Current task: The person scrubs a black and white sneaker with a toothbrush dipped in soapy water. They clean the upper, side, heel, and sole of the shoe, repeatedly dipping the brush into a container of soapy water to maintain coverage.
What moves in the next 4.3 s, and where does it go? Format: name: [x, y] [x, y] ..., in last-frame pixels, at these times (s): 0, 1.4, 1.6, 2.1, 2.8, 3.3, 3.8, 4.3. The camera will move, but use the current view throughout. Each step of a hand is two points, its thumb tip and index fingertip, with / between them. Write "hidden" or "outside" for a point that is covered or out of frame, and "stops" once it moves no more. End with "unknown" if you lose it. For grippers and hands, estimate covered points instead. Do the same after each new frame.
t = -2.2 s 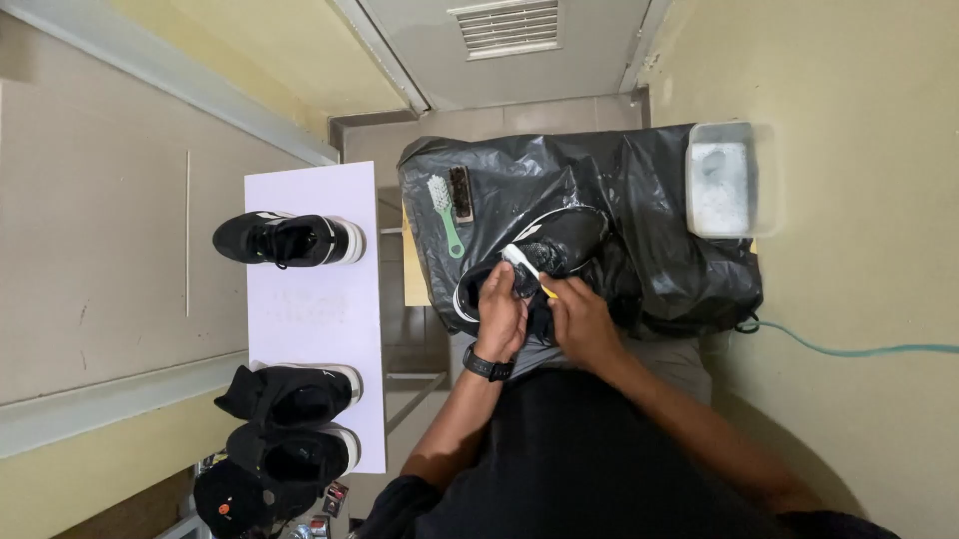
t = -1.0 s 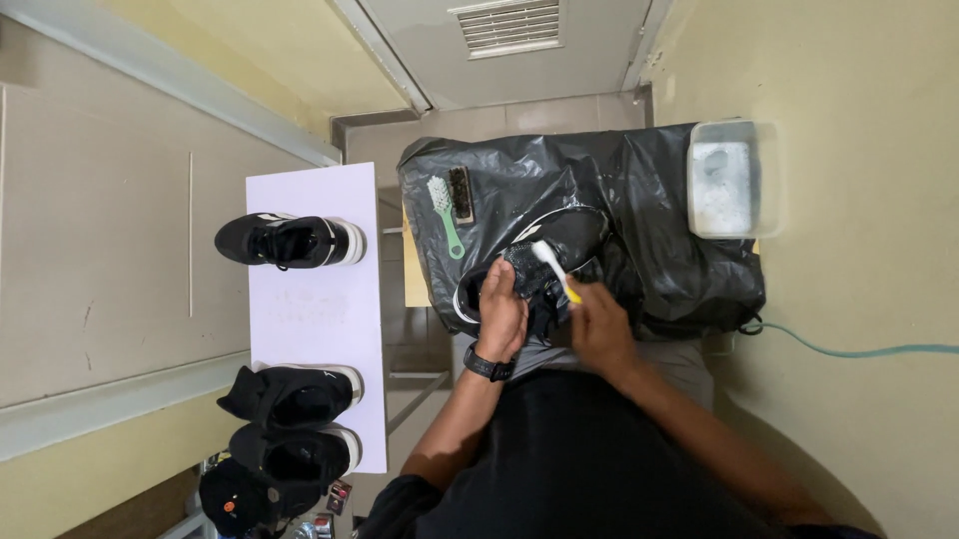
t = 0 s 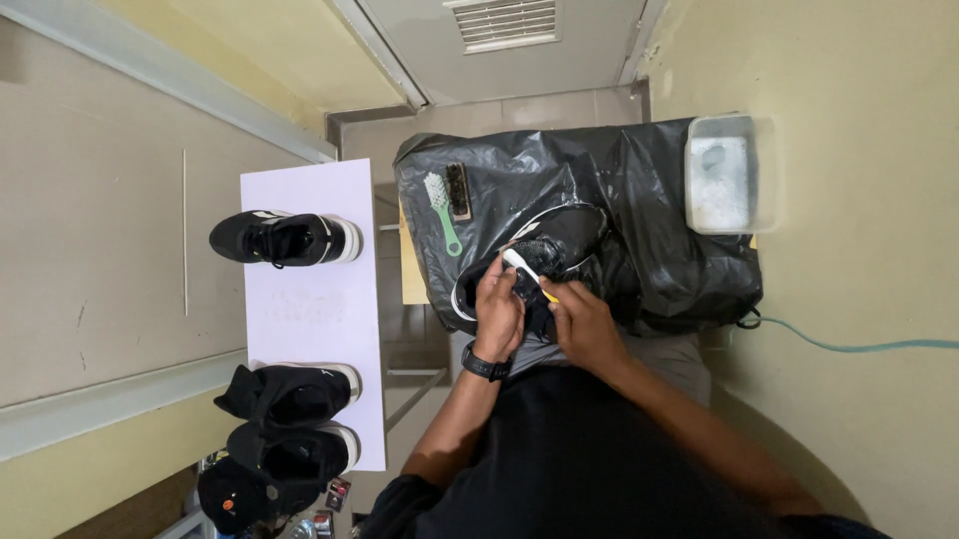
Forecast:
black and white sneaker with lime accents: [535, 260] [533, 262] [533, 264] [547, 260] [562, 238] [557, 243] stops
white and yellow toothbrush: [536, 279] [579, 263] [608, 250] [694, 226] [730, 213] [731, 172] [742, 162] [528, 280]
left hand: [514, 267]/[513, 241] [522, 289]/[516, 233] [538, 272]/[548, 222] [552, 245]/[541, 236] [497, 195]/[501, 198] [489, 250]/[493, 248] [501, 233]/[498, 222] [477, 235]/[492, 217]
right hand: [549, 302]/[536, 284] [585, 286]/[581, 265] [610, 278]/[611, 254] [693, 259]/[704, 234] [717, 252]/[731, 225] [740, 207]/[733, 180] [751, 200]/[749, 170] [542, 308]/[532, 279]

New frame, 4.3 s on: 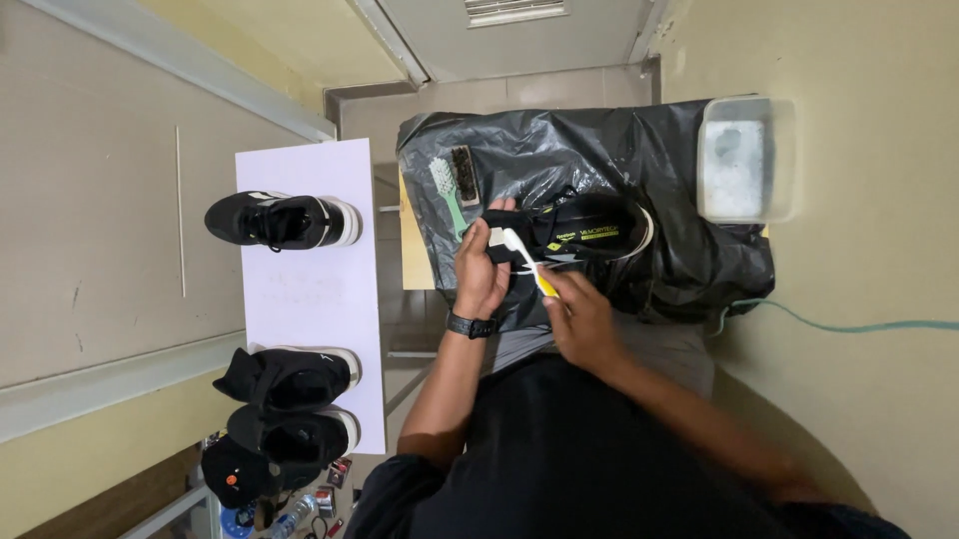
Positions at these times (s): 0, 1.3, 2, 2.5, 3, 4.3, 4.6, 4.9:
white and yellow toothbrush: [533, 268] [554, 265] [545, 260] [526, 245] [522, 257] [520, 244] [540, 242] [518, 243]
right hand: [547, 297]/[537, 267] [565, 295]/[554, 268] [553, 289]/[543, 259] [535, 274]/[522, 249] [535, 283]/[521, 260] [531, 268]/[517, 243] [549, 271]/[538, 243] [534, 267]/[516, 245]

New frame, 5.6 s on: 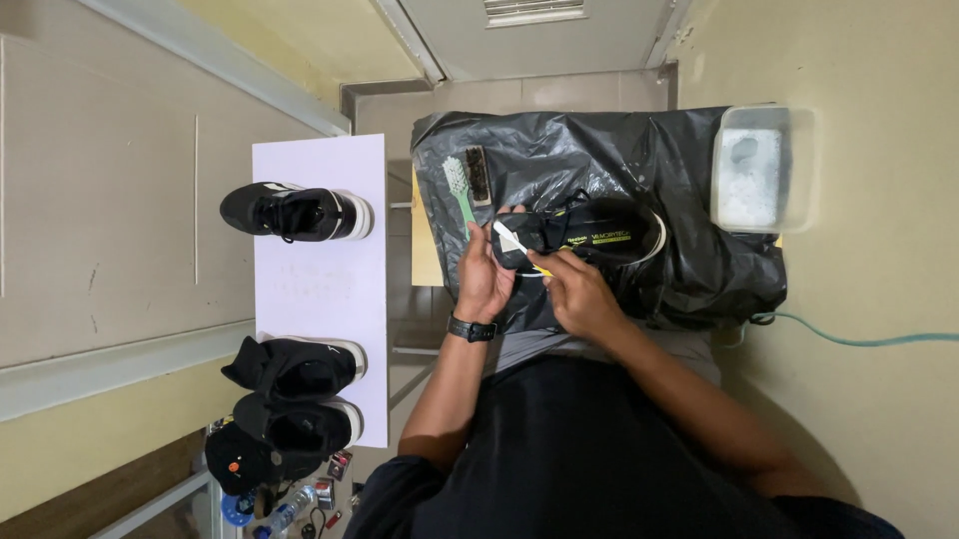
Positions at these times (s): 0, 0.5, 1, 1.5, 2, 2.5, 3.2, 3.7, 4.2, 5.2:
white and yellow toothbrush: [526, 253] [534, 289] [548, 279] [539, 280] [566, 272] [544, 265] [539, 274] [543, 271] [547, 260] [559, 257]
left hand: [469, 222]/[506, 209] [500, 229]/[507, 208] [494, 225]/[506, 207] [495, 225]/[506, 207] [494, 226]/[505, 209] stops
right hand: [546, 278]/[526, 258] [560, 310]/[534, 291] [564, 307]/[547, 283] [555, 303]/[539, 283] [579, 301]/[567, 276] [556, 289]/[542, 265] [552, 301]/[537, 274] [554, 299]/[541, 271] [554, 288]/[543, 258] [563, 287]/[555, 256]

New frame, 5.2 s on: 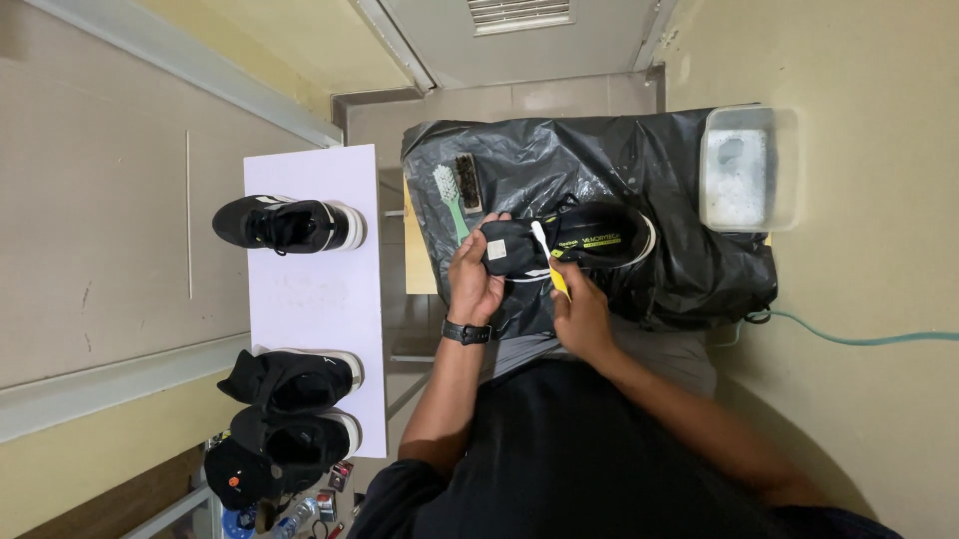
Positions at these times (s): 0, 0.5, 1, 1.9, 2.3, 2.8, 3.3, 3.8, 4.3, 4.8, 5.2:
white and yellow toothbrush: [551, 260] [538, 261] [515, 277] [535, 276] [565, 235] [547, 267] [576, 235] [563, 240] [538, 273] [584, 227] [575, 262]
left hand: [479, 232]/[493, 215] [477, 233]/[490, 216] [457, 232]/[497, 213] [536, 235]/[525, 208] [535, 234]/[538, 212] [538, 233]/[544, 207] [531, 232]/[539, 213] [535, 235]/[542, 220] [532, 233]/[543, 218] [540, 240]/[548, 219] [530, 242]/[542, 209]
right hand: [556, 290]/[548, 259] [542, 290]/[535, 261] [528, 298]/[512, 277] [561, 291]/[540, 277] [594, 256]/[568, 240] [578, 279]/[551, 267] [589, 255]/[579, 243] [579, 262]/[562, 245] [566, 290]/[546, 276] [602, 253]/[586, 231] [596, 278]/[581, 268]

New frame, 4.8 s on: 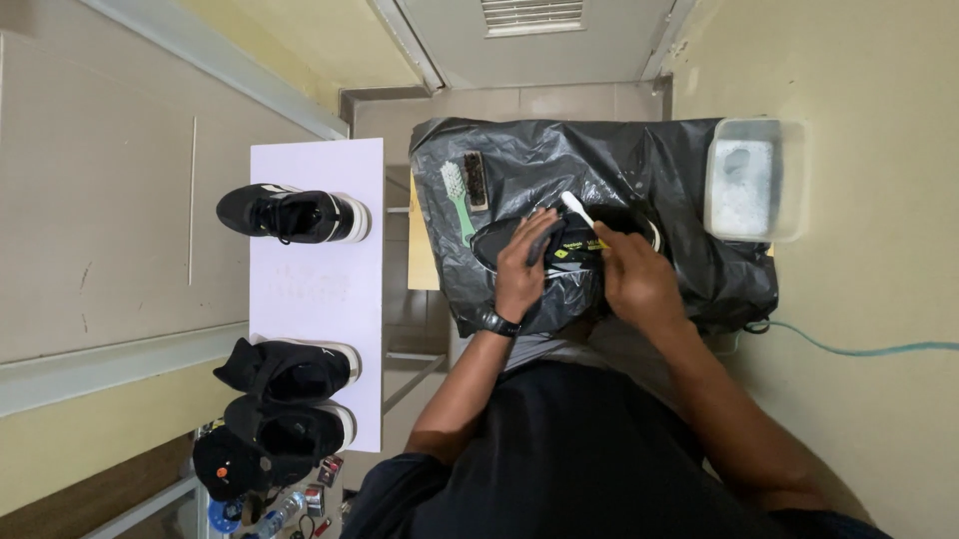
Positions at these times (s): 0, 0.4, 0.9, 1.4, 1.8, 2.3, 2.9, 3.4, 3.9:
black and white sneaker with lime accents: [566, 241] [566, 238] [565, 239] [565, 239] [565, 238] [564, 238] [569, 238] [580, 223] [561, 237]
white and yellow toothbrush: [592, 225] [582, 259] [604, 226] [587, 245] [584, 256] [600, 226] [716, 218] [758, 178] [760, 173]
left hand: [548, 236]/[556, 215] [537, 238]/[551, 205] [542, 238]/[560, 213] [534, 244]/[556, 208] [539, 239]/[559, 209] [546, 239]/[561, 213] [590, 272]/[590, 244] [555, 222]/[539, 225] [535, 216]/[525, 228]
right hand: [609, 251]/[594, 229] [602, 276]/[587, 265] [624, 251]/[608, 236] [614, 260]/[604, 261] [612, 269]/[595, 265] [625, 248]/[609, 238] [708, 254]/[733, 218] [770, 220]/[761, 187] [769, 218]/[763, 184]

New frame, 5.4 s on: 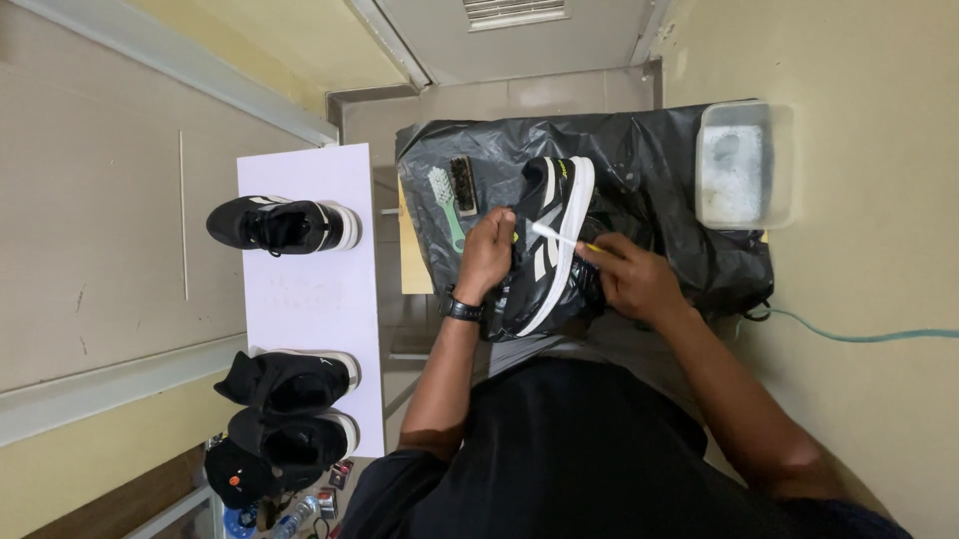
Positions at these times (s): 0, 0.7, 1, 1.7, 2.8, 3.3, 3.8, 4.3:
white and yellow toothbrush: [572, 243] [582, 225] [587, 187] [562, 239] [567, 267] [579, 210] [593, 206] [594, 216]
left hand: [504, 212]/[517, 215] [510, 213]/[522, 220] [517, 217]/[526, 223] [504, 229]/[524, 220] [504, 239]/[530, 219] [521, 233]/[531, 216] [543, 237]/[531, 215] [540, 238]/[527, 211]
right hand: [605, 263]/[579, 250] [618, 242]/[589, 233] [622, 217]/[594, 200] [597, 252]/[572, 247] [600, 280]/[581, 277] [615, 233]/[586, 222] [622, 239]/[600, 222] [625, 239]/[602, 229]

